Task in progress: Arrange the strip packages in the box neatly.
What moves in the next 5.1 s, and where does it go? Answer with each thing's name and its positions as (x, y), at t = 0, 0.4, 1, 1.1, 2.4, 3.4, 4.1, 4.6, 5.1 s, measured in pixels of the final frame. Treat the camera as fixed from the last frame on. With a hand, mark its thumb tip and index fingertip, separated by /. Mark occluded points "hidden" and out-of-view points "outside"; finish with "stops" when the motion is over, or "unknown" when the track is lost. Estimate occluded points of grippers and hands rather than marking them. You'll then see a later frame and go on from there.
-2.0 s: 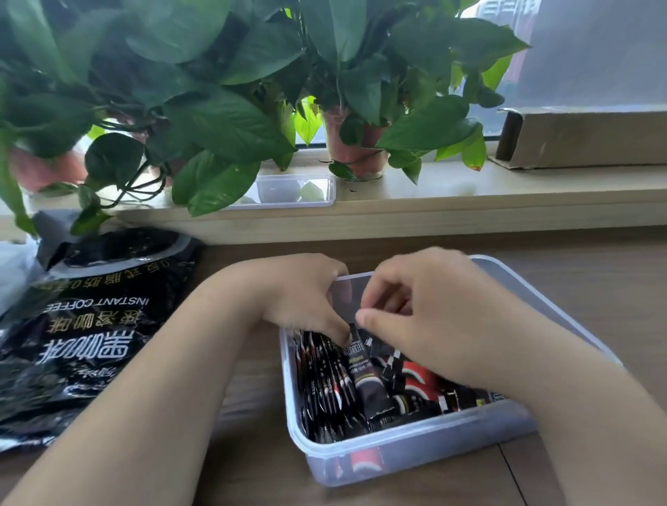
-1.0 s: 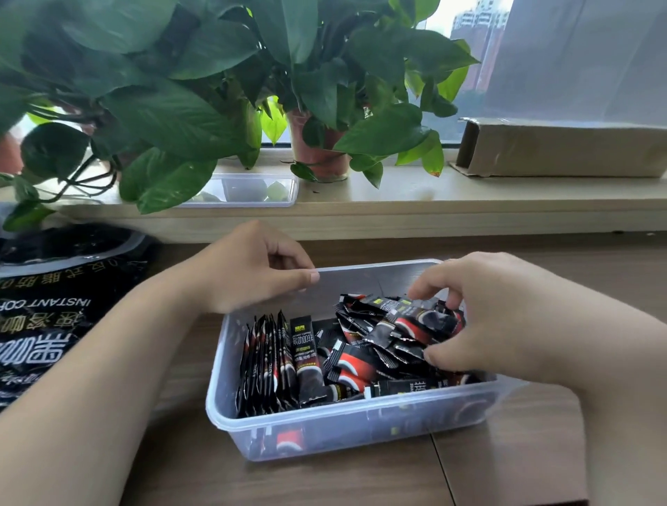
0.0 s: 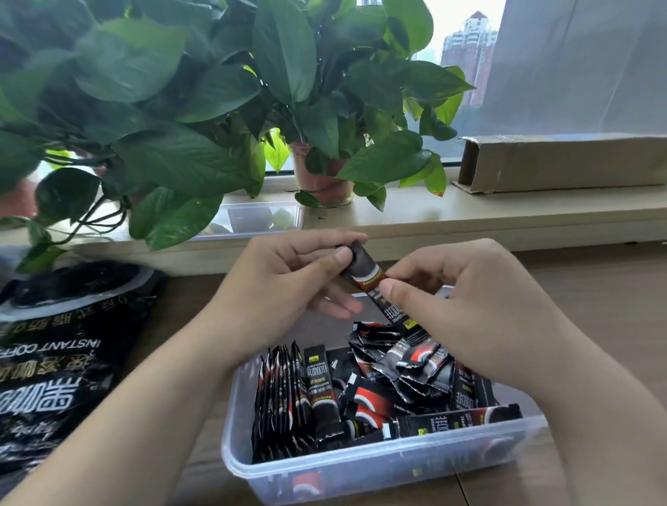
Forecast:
bunch of black coffee stick packets: (384, 294) (360, 283) (345, 271) (346, 276) (355, 279) (333, 273) (344, 271) (305, 250) (313, 257)
left hand: (346, 257)/(365, 240) (348, 262)/(365, 247) (341, 243)/(352, 250) (340, 247)/(355, 255) (359, 273)/(365, 272) (342, 247)/(345, 260) (343, 256)/(332, 200) (303, 222)/(300, 202) (307, 229)/(302, 212)
right hand: (381, 282)/(383, 297) (369, 277)/(352, 298) (411, 329)/(392, 300) (438, 362)/(390, 327) (362, 279)/(355, 282) (399, 318)/(386, 297) (331, 308)/(326, 263) (358, 296)/(339, 289) (308, 385)/(358, 375)

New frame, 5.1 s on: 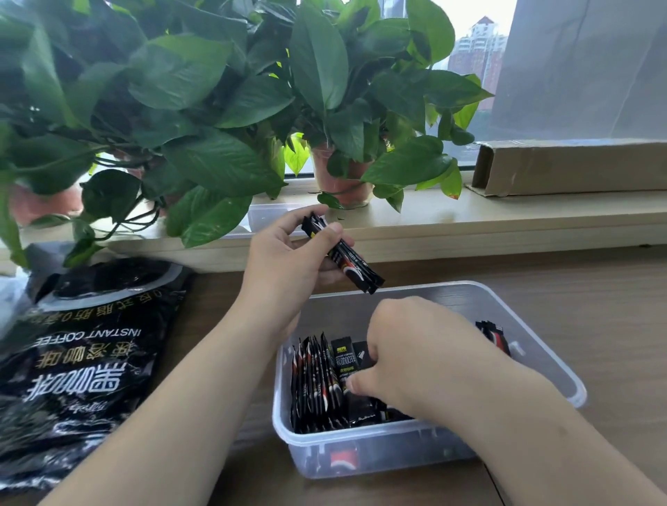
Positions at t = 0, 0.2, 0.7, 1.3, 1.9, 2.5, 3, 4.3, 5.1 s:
bunch of black coffee stick packets: (344, 254) (343, 254) (342, 254) (368, 269) (446, 255) (441, 264) (440, 268) (352, 372) hidden
single black coffee stick packet: (351, 376) (339, 369) (330, 378) (336, 377) (336, 377) hidden hidden hidden hidden
left hand: (339, 227)/(334, 211) (340, 227)/(334, 209) (338, 225)/(332, 209) (366, 240)/(362, 233) (352, 259)/(359, 266) (351, 373)/(344, 350) (346, 368)/(381, 378) (330, 355)/(316, 378) (328, 367)/(367, 353)
right hand: (342, 371)/(391, 361) (349, 367)/(361, 359) (330, 367)/(331, 366) (361, 302)/(371, 279) (445, 267)/(448, 275) (442, 273)/(448, 282) (440, 276)/(447, 287) (328, 377)/(380, 387) (374, 311)/(368, 313)

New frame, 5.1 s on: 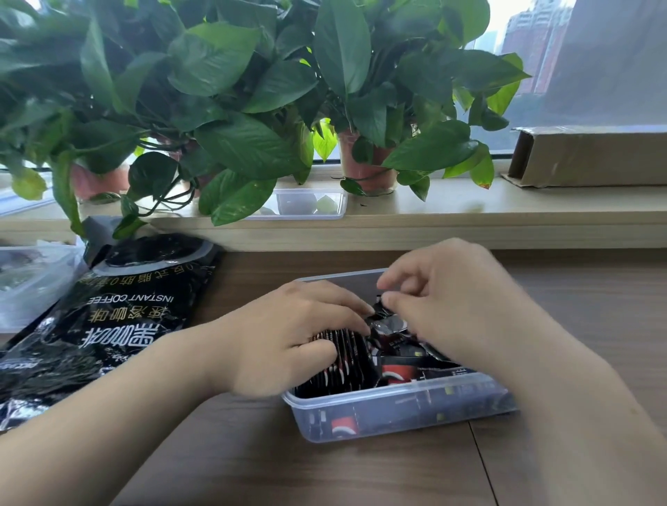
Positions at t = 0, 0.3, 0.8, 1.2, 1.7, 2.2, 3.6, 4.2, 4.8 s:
bunch of black coffee stick packets: hidden hidden hidden hidden hidden hidden (365, 278) (402, 263) (391, 238)
left hand: (329, 340)/(371, 333) (331, 352)/(366, 361) (340, 359)/(356, 366) (335, 351)/(370, 365) (398, 326)/(408, 303) (397, 311)/(412, 318) (326, 239)/(345, 247) (360, 237)/(380, 233) (370, 221)/(371, 208)
right hand: (380, 293)/(374, 294) (368, 341)/(354, 323) (395, 342)/(376, 341) (426, 328)/(397, 292) (514, 280)/(500, 274) (470, 302)/(456, 279) (425, 303)/(418, 312) (393, 251)/(389, 238) (392, 243)/(392, 265)

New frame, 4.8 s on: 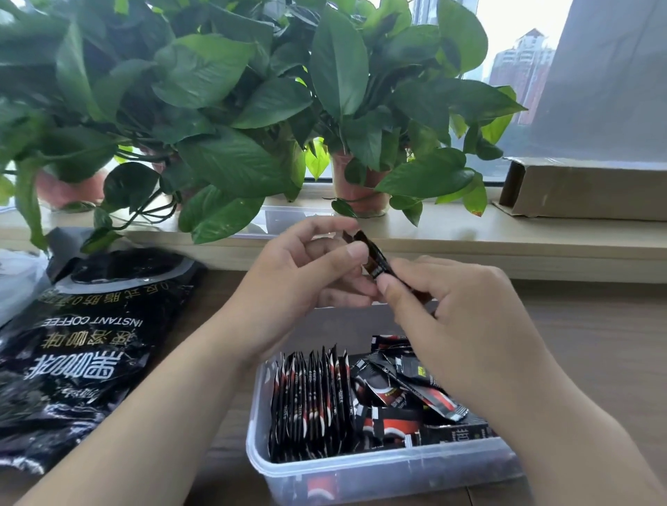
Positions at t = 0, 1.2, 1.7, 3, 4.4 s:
bunch of black coffee stick packets: (384, 271) (355, 273) (359, 281) (375, 295) (360, 282)
left hand: (362, 252)/(364, 237) (348, 246)/(352, 246) (357, 257)/(364, 244) (374, 277)/(376, 246) (357, 258)/(359, 228)
right hand: (385, 278)/(384, 301) (393, 388)/(397, 352) (426, 320)/(433, 344) (383, 282)/(374, 274) (361, 323)/(360, 261)

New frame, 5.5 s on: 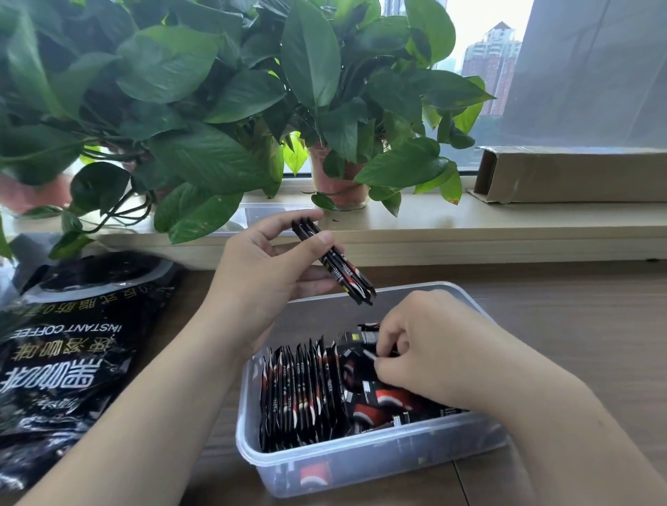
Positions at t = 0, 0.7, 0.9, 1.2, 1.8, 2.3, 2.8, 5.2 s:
bunch of black coffee stick packets: (335, 262) (340, 268) (360, 290) (357, 275) (352, 277) (352, 279) (390, 278) (352, 362)
left hand: (329, 236)/(328, 215) (338, 244)/(337, 217) (363, 275)/(368, 238) (357, 263)/(357, 211) (343, 250)/(346, 232) (346, 247)/(346, 244) (313, 280)/(320, 294) (338, 349)/(344, 379)
right hand: (376, 359)/(383, 358) (418, 274)/(421, 291) (400, 250)/(400, 263) (351, 283)/(345, 269) (358, 300)/(352, 289) (356, 294)/(356, 288) (394, 293)/(398, 300) (331, 381)/(376, 379)

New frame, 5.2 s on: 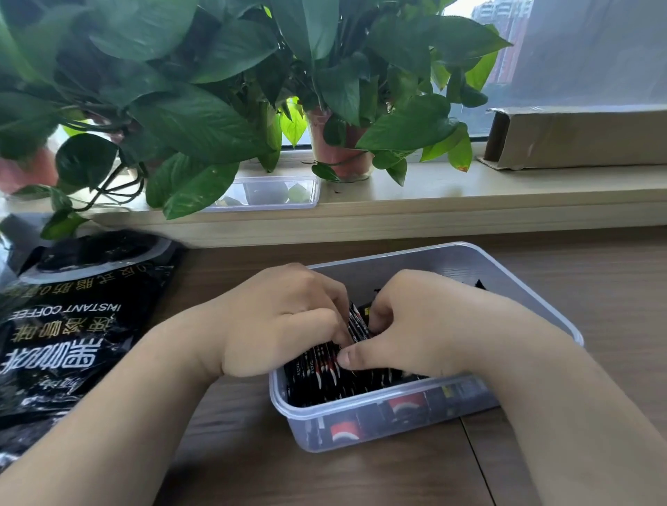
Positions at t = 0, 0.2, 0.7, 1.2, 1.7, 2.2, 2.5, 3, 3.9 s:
left hand: (344, 322)/(351, 353) (342, 319)/(356, 354) (333, 320)/(349, 350) (329, 341)/(376, 346) (326, 340)/(364, 363) (324, 338)/(365, 363) (328, 339)/(365, 366) (326, 342)/(363, 365) (324, 344)/(363, 361)
right hand: (337, 355)/(385, 353) (349, 347)/(371, 350) (353, 337)/(371, 345) (396, 296)/(376, 304) (358, 338)/(324, 325) (370, 345)/(340, 338) (377, 342)/(377, 354) (372, 345)/(353, 350) (359, 390)/(355, 369)

